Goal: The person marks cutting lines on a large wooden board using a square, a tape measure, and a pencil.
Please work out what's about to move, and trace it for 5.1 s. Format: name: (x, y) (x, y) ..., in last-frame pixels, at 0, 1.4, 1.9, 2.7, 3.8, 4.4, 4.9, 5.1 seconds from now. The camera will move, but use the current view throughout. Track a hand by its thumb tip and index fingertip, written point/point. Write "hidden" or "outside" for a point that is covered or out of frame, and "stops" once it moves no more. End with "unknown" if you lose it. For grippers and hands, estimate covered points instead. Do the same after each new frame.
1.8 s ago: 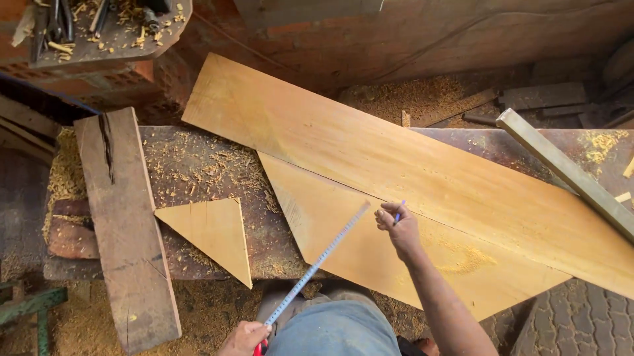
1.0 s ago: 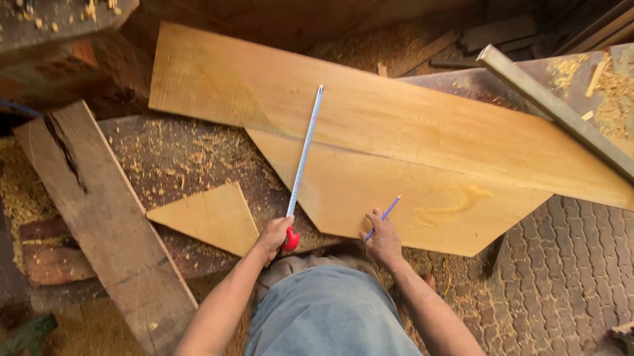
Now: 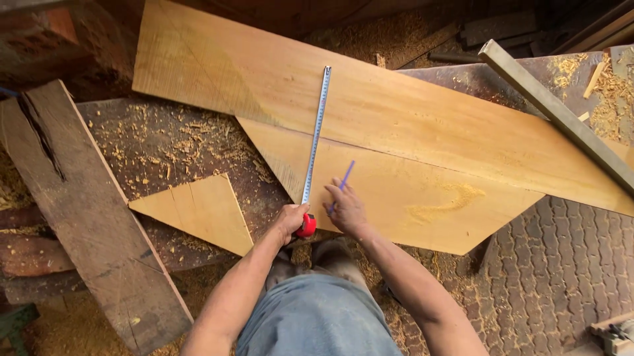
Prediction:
red tape measure: (306, 225) (287, 267) (291, 265) (234, 242) (247, 238) stops
blue pencil: (342, 185) (306, 168) (312, 168) (376, 318) hidden hidden hidden hidden
left hand: (306, 204)/(308, 217) (285, 243)/(286, 258) (287, 241)/(290, 250) (235, 219)/(239, 231) (241, 216)/(248, 227) stops
right hand: (325, 204)/(330, 186) (310, 191)/(295, 172) (308, 195)/(299, 175) (369, 313)/(375, 312) (361, 300)/(358, 305) (356, 310)/(356, 308) (354, 298)/(353, 301) (353, 297)/(352, 298)

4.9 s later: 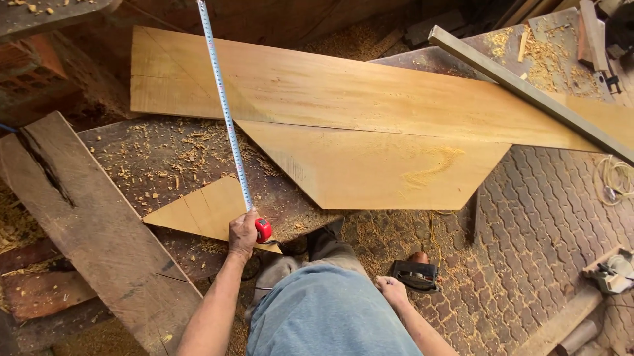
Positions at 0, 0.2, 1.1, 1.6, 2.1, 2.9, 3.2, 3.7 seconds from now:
red tape measure: (263, 229) (263, 228) (265, 229) (264, 230) (262, 231) (268, 225) (271, 231) (330, 300)
left hand: (254, 208)/(261, 220) (254, 207)/(261, 220) (255, 206)/(263, 219) (256, 208)/(262, 223) (255, 210)/(260, 224) (261, 205)/(267, 215) (263, 213)/(268, 222) (320, 275)/(327, 283)
right hand: (377, 278)/(376, 282) (375, 276)/(375, 279) (374, 278)/(375, 281) (376, 277)/(378, 279) (372, 270)/(372, 275) (382, 282)/(383, 286) (397, 271)/(395, 276) (399, 270)/(400, 272)

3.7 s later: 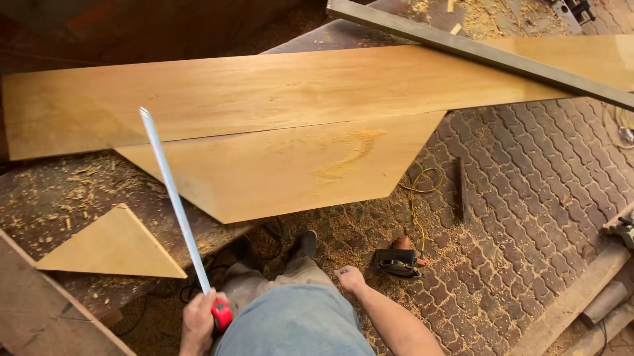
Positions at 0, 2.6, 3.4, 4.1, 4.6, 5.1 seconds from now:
red tape measure: (222, 314) outside hidden hidden outside (285, 328)
left hand: (210, 289)/(221, 297) outside outside outside (290, 337)/(281, 341) (279, 302)/(275, 312)
right hand: (335, 270)/(339, 272) (433, 343)/(439, 349) (410, 321)/(413, 320) (400, 316)/(399, 317) (387, 276)/(384, 276) (374, 214)/(373, 213)

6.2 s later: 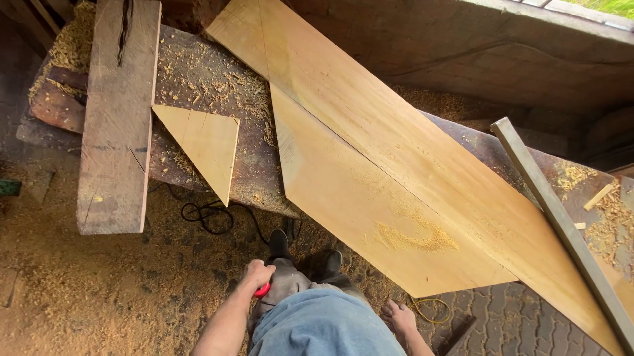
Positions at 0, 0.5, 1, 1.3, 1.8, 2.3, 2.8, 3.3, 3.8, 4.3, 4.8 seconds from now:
right hand: (389, 300)/(386, 302) (389, 313)/(394, 316) (390, 299)/(388, 303) (384, 321)/(386, 312) (381, 306)/(384, 310) (379, 304)/(382, 307) (380, 306)/(383, 310) (378, 308)/(381, 310) (371, 302)/(372, 305) stops

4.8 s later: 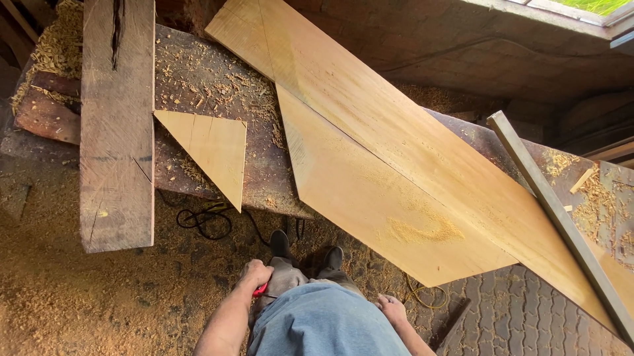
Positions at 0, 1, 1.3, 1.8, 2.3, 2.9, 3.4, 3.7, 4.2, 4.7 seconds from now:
red tape measure: (260, 290) (259, 289) (264, 287) (264, 275) (261, 213) (251, 202) (254, 197) (250, 195) (257, 195) (253, 206)
blue pencil: hidden (386, 261) (369, 235) (362, 183) (357, 176) (363, 180) (364, 182) (365, 182) (393, 218) (415, 224)
left hand: (273, 268)/(263, 267) (272, 265)/(260, 263) (275, 256)/(260, 256) (273, 244)/(263, 258) (278, 190)/(265, 200) (271, 183)/(262, 191) (274, 177)/(262, 187) (273, 177)/(263, 187) (278, 177)/(266, 187) (271, 185)/(259, 195)
right hand: (377, 295)/(378, 295) (370, 260)/(372, 252) (356, 242)/(354, 237) (346, 199)/(348, 184) (338, 187)/(342, 175) (340, 188)/(347, 178) (342, 190)/(349, 178) (345, 193)/(353, 179) (369, 223)/(379, 210) (389, 226)/(405, 212)

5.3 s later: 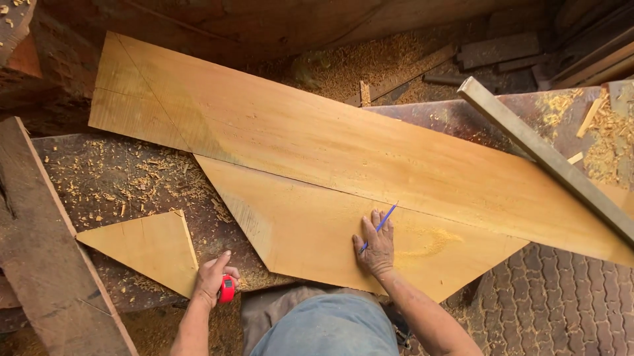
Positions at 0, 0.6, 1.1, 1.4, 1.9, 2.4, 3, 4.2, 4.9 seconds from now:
red tape measure: (227, 289) (229, 285) (232, 282) (234, 280) (238, 283) (241, 278) (238, 278) (249, 331) (250, 345)
blue pencil: (378, 228) (377, 225) (376, 220) (373, 207) (336, 102) (236, 170) (230, 172) (323, 285) (372, 319)
left hand: (228, 252)/(234, 265) (228, 249)/(233, 260) (230, 247)/(236, 259) (230, 245)/(237, 257) (231, 249)/(239, 259) (237, 243)/(243, 256) (234, 242)/(239, 256) (260, 291)/(261, 299) (268, 320)/(259, 328)
right hand: (356, 236)/(366, 217) (355, 233)/(364, 215) (354, 230)/(363, 211) (351, 217)/(358, 195) (315, 129)/(320, 104) (232, 195)/(223, 176) (227, 199)/(217, 178) (307, 310)/(310, 289) (364, 317)/(366, 315)

